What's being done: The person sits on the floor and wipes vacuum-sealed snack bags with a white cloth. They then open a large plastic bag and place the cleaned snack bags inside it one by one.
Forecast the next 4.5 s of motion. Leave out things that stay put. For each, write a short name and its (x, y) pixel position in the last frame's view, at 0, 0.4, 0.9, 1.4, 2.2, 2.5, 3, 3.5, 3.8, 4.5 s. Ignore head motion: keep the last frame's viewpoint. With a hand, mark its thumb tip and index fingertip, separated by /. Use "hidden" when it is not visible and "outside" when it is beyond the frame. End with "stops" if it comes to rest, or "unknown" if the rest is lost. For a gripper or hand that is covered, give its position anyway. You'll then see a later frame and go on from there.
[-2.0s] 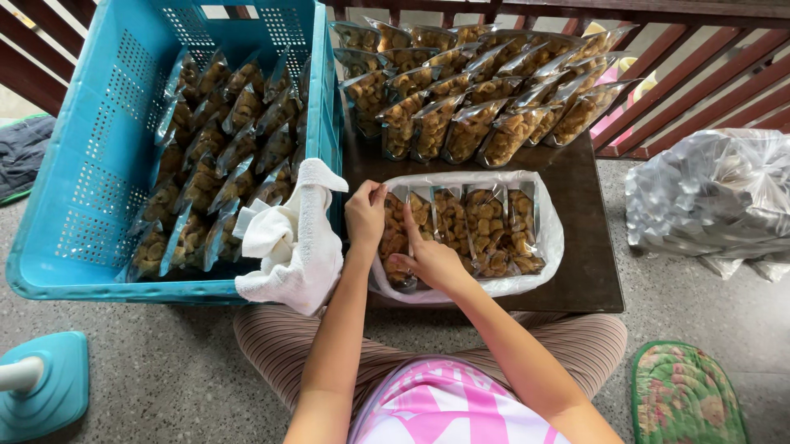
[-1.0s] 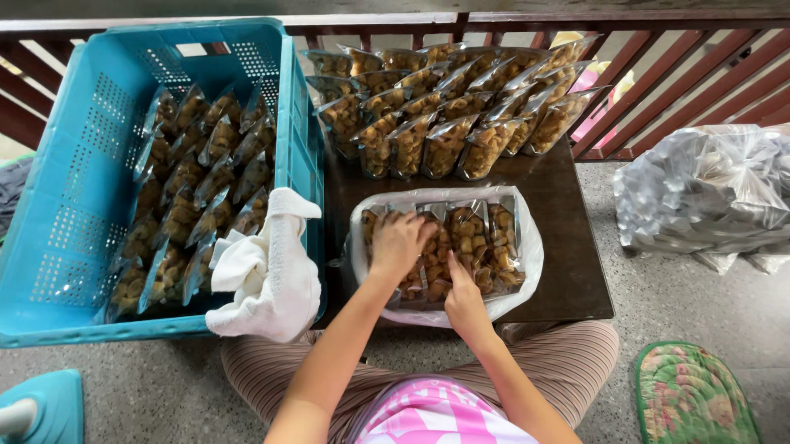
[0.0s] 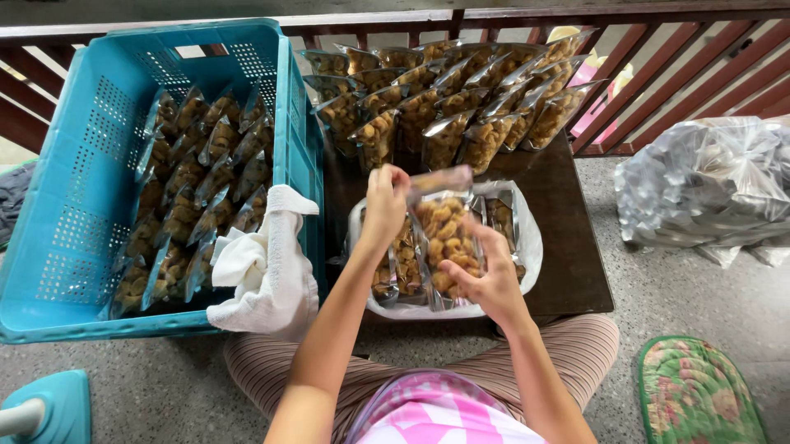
clear snack pouch: (447, 241) (410, 247) (411, 244) (409, 245) (416, 239) stops
clear snack pouch: (442, 142) (442, 142) (449, 144) (461, 137) (465, 242) (452, 218) (458, 226) stops
clear snack pouch: (481, 144) (481, 144) (481, 144) (481, 144) (481, 144) (491, 139) (559, 137) (501, 242) (501, 216) (499, 213)
clear snack pouch: (518, 126) (518, 126) (518, 126) (518, 126) (518, 126) (518, 126) (518, 126) (518, 126) (518, 126) (536, 118)
left hand: (407, 176)/(406, 177) (430, 218)/(422, 200) (425, 226)/(409, 200) (422, 228)/(408, 200) (474, 248)/(473, 221) (475, 249)/(477, 227) (467, 261)/(470, 249) (470, 268)/(492, 249) (513, 289)/(522, 243) (513, 284)/(519, 241)
right hand: (444, 266)/(466, 220) (408, 284)/(422, 243) (465, 140)/(462, 121) (523, 104)/(523, 102) (440, 187)/(439, 181) (512, 133)/(496, 119) (612, 101)/(608, 103) (481, 190)/(480, 185) (503, 149)/(503, 147) (563, 113)/(560, 111)

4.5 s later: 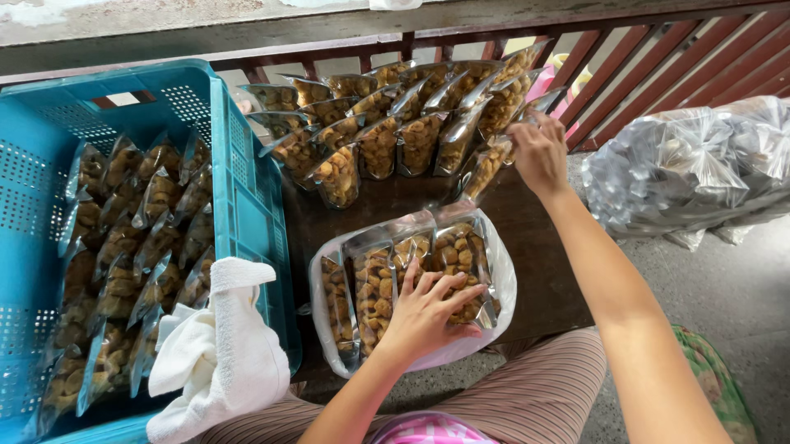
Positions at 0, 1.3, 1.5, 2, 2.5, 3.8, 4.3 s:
large white plastic bag: (412, 291) (412, 291) (412, 291) (409, 303) (417, 293) (427, 293) (427, 278)
clear snack pouch: (486, 166) (510, 297) (516, 300) (506, 293) (504, 291) (500, 281) (490, 277)
left hand: (483, 335)/(484, 285) (495, 354)/(484, 307) (495, 344)/(503, 299) (486, 335)/(496, 307) (488, 349)/(511, 306) (493, 359)/(509, 307) (500, 339)/(509, 301)
right hand: (514, 132)/(511, 131) (458, 202)/(459, 199) (529, 208)/(518, 206) (518, 278)/(505, 270) (514, 251)/(499, 245) (535, 273)/(514, 272) (519, 196)/(512, 199)

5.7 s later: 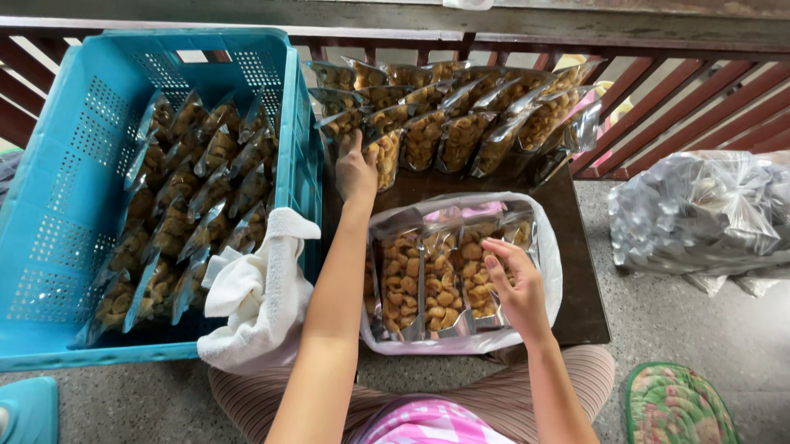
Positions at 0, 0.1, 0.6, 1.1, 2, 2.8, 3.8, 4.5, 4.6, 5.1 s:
large white plastic bag: (459, 275) (459, 275) (459, 275) (460, 272) (441, 275) (450, 289) (443, 282) (460, 273) (474, 273) (473, 262)
clear snack pouch: (518, 239) (518, 239) (518, 239) (518, 239) (518, 239) (518, 239) (525, 282) (573, 296) stops
clear snack pouch: (384, 160) (379, 164) (420, 242) (390, 328) (333, 323) (357, 324) (431, 334) stops
left hand: (374, 148)/(358, 128) (363, 145)/(363, 142) (372, 162)/(379, 159) (351, 243)/(343, 245) (342, 338)/(335, 321) (358, 256)/(342, 258) (513, 330)/(542, 297) (483, 277)/(490, 251) (403, 240)/(380, 220) (352, 232)/(350, 247)
right hand: (488, 260)/(485, 244) (489, 259)/(485, 245) (424, 284)/(463, 213) (384, 327)/(393, 280) (340, 300)/(358, 260) (350, 336)/(360, 290) (566, 255)/(558, 257) (593, 257)/(583, 254) (594, 250)/(578, 252) (608, 209)/(599, 213)

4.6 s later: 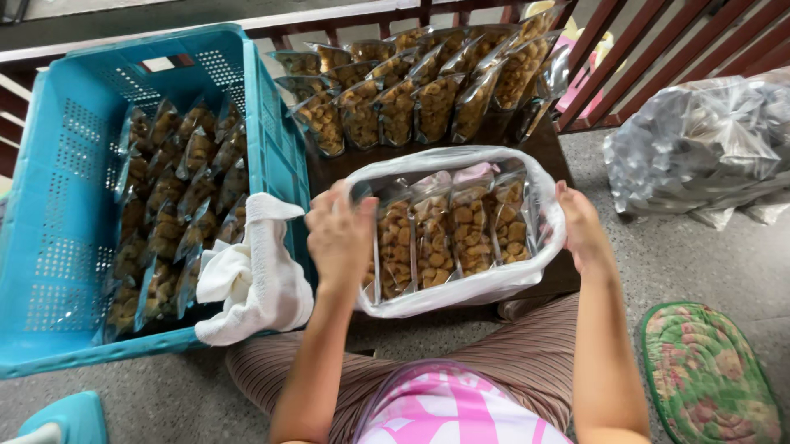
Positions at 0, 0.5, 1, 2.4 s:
large white plastic bag: (454, 231) (450, 222) (461, 201) (455, 220)
clear snack pouch: (543, 96) (543, 96) (543, 96) (480, 198)
left hand: (375, 204)/(351, 189) (330, 207)/(330, 221) (372, 191)/(348, 167) (458, 329)/(450, 294)
right hand: (561, 187)/(548, 193) (572, 147)/(565, 153) (576, 116)/(575, 100) (531, 216)/(525, 193)

